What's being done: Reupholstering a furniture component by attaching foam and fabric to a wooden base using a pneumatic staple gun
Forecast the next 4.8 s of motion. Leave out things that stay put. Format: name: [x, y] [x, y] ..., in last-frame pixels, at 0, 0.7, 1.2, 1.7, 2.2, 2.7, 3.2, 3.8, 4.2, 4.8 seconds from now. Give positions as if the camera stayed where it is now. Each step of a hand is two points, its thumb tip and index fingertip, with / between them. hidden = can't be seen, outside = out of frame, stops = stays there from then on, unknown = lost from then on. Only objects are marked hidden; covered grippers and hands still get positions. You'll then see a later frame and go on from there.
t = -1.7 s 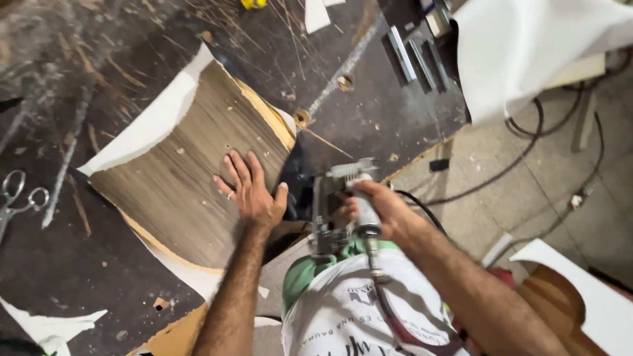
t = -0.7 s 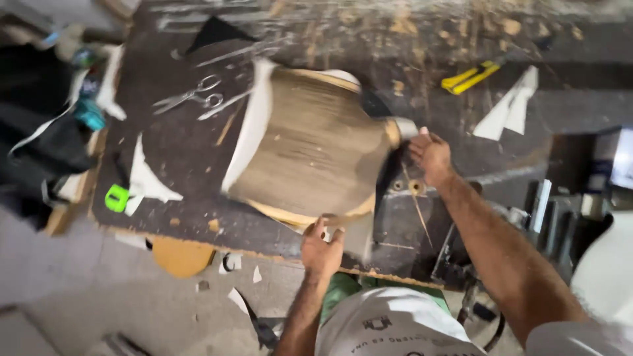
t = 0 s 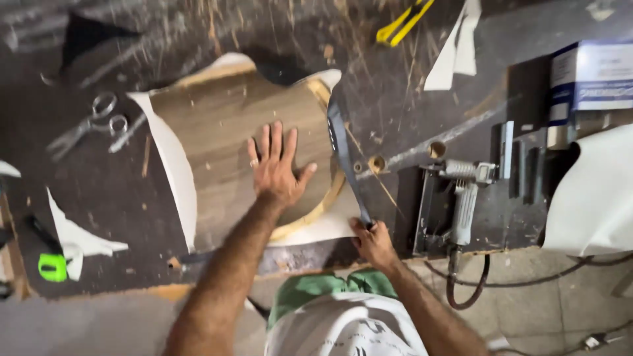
silver pneumatic staple gun with air hose: [455, 201] [455, 201] [455, 201] [385, 251] [343, 251] [332, 253] [330, 257] [425, 207] [433, 203] [433, 203]
left hand: [315, 169]/[293, 135] [301, 173]/[301, 147] [322, 200]/[309, 150] [324, 199]/[312, 154] [321, 197]/[311, 153] [319, 195]/[311, 153] [318, 196]/[310, 155] [317, 191]/[308, 155] [305, 204]/[296, 166] [299, 203]/[288, 168]
right hand: [352, 227]/[355, 245] [308, 188]/[314, 201] [413, 199]/[424, 197] [389, 247]/[391, 244] [356, 245]/[348, 244] [344, 248]/[333, 243] [344, 256]/[332, 249] [416, 218]/[433, 213] [286, 241]/[297, 253] [285, 241]/[287, 256]

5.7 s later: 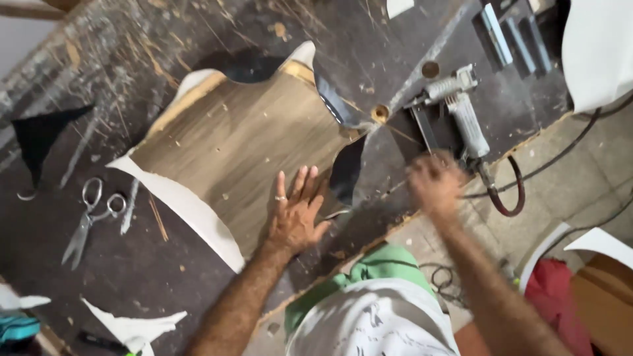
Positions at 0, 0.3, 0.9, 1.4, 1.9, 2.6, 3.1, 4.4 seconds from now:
silver pneumatic staple gun with air hose: [453, 119] [449, 132] [364, 267] [344, 268] [333, 277] [417, 219] [429, 156] [435, 190]
left hand: [329, 224]/[327, 181] [331, 225]/[328, 184] [328, 227]/[326, 185] [319, 231]/[324, 189] [310, 237]/[323, 195] [326, 239]/[317, 198] [352, 232]/[324, 183] [339, 200]/[326, 184]
right hand: [400, 177]/[413, 169] [443, 139]/[466, 128] [367, 253]/[366, 255] [350, 252]/[345, 249] [341, 263]/[333, 257] [428, 208]/[420, 210] [379, 206]/[373, 193] [429, 200]/[432, 188]

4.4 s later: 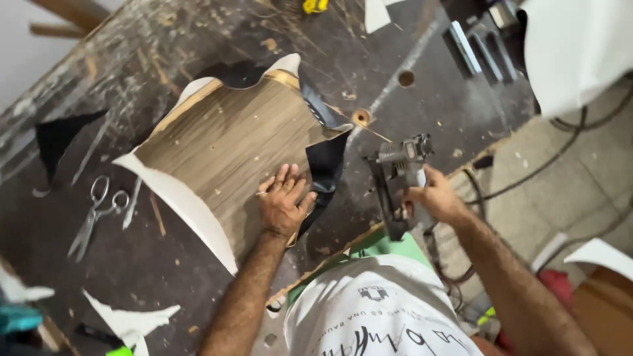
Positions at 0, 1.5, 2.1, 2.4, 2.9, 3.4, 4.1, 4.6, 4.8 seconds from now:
wooden seat panel with foam and black vinyl cover: [237, 163] [237, 163] [237, 163] [237, 163] [237, 163] [237, 163] [245, 171] stops
silver pneumatic staple gun with air hose: [404, 183] [342, 242] [353, 229] [352, 222] [348, 230] [345, 240] [408, 145] stops
left hand: [318, 194]/[307, 179] [330, 188]/[317, 179] [327, 181]/[317, 183] [327, 178]/[318, 180] [332, 179]/[321, 178] [332, 180]/[320, 181] [265, 215]/[231, 195] [308, 194]/[276, 171] [311, 190]/[280, 167]
right hand: [401, 194]/[405, 184] [344, 235]/[338, 234] [354, 221]/[348, 218] [354, 220]/[347, 217] [349, 228]/[342, 224] [350, 235]/[343, 232] [365, 186]/[370, 175] [336, 230]/[341, 218] [332, 218]/[343, 229]

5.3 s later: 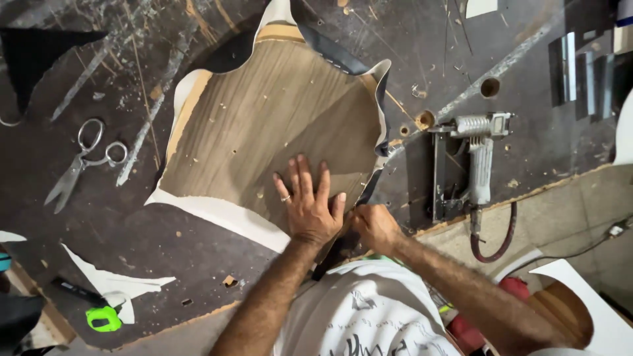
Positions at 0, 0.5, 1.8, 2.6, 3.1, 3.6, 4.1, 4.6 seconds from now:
silver pneumatic staple gun with air hose: [470, 160] [470, 160] [365, 288] [334, 189] [334, 189] [334, 189] [334, 189] [360, 268]
left hand: [345, 195]/[325, 163] [351, 223]/[360, 185] [312, 259]/[329, 241] [319, 261]/[310, 256] [318, 258]/[311, 260] [316, 257]/[312, 259] [317, 246]/[316, 241] [313, 258]/[307, 258]
right hand: [349, 214]/[356, 225] [352, 211]/[353, 215] [359, 318]/[371, 286] [320, 266]/[322, 255] [330, 257]/[327, 250] [323, 263]/[322, 250] [329, 213]/[325, 178] [362, 294]/[367, 292]

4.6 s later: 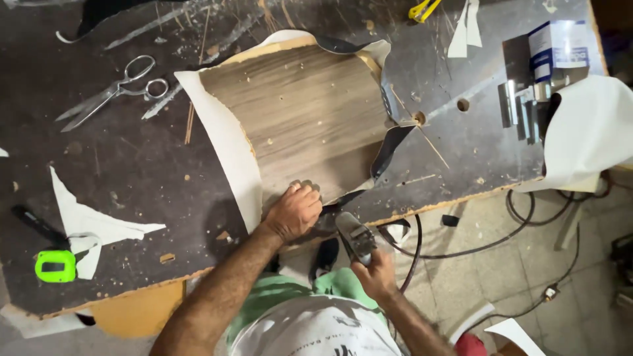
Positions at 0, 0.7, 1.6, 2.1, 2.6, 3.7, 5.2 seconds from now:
silver pneumatic staple gun with air hose: [356, 239] [349, 229] [335, 239] [339, 241] [328, 248] [346, 244] [480, 159]
left hand: [321, 212]/[314, 212] [320, 214]/[314, 210] [303, 218]/[302, 186] [302, 219]/[301, 186] [292, 208]/[300, 185] [292, 210]/[299, 188] [316, 220]/[306, 203]
right hand: [356, 263]/[360, 265] [347, 256]/[353, 253] [335, 264]/[340, 264] [336, 267]/[340, 266] [324, 273]/[330, 273] [340, 270]/[343, 272] [424, 152]/[427, 124]

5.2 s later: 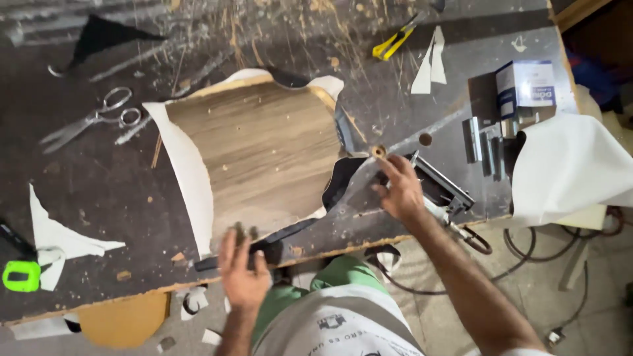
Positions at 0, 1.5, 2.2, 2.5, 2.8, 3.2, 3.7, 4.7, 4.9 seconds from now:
wooden seat panel with foam and black vinyl cover: [257, 163] [260, 156] [278, 184] [280, 199] [280, 199] [290, 197] [291, 194] [298, 194] [297, 194]
silver pneumatic staple gun with air hose: [430, 193] [425, 191] [324, 325] [305, 323] [298, 316] [301, 309] [300, 307] [318, 316] [312, 319]
left hand: [258, 246]/[248, 229] [306, 244]/[299, 214] [297, 268]/[293, 262] [294, 254]/[306, 247] [296, 252]/[308, 244] [309, 267]/[303, 257] [305, 258]/[294, 263] [284, 272]/[287, 267] [300, 275]/[295, 263]
right hand: [377, 184]/[379, 156] [399, 215]/[424, 178] [319, 350]/[327, 333] [303, 342]/[310, 313] [292, 327]/[302, 302] [298, 334]/[308, 297] [297, 330]/[307, 297] [314, 335]/[324, 308] [308, 337]/[318, 309]

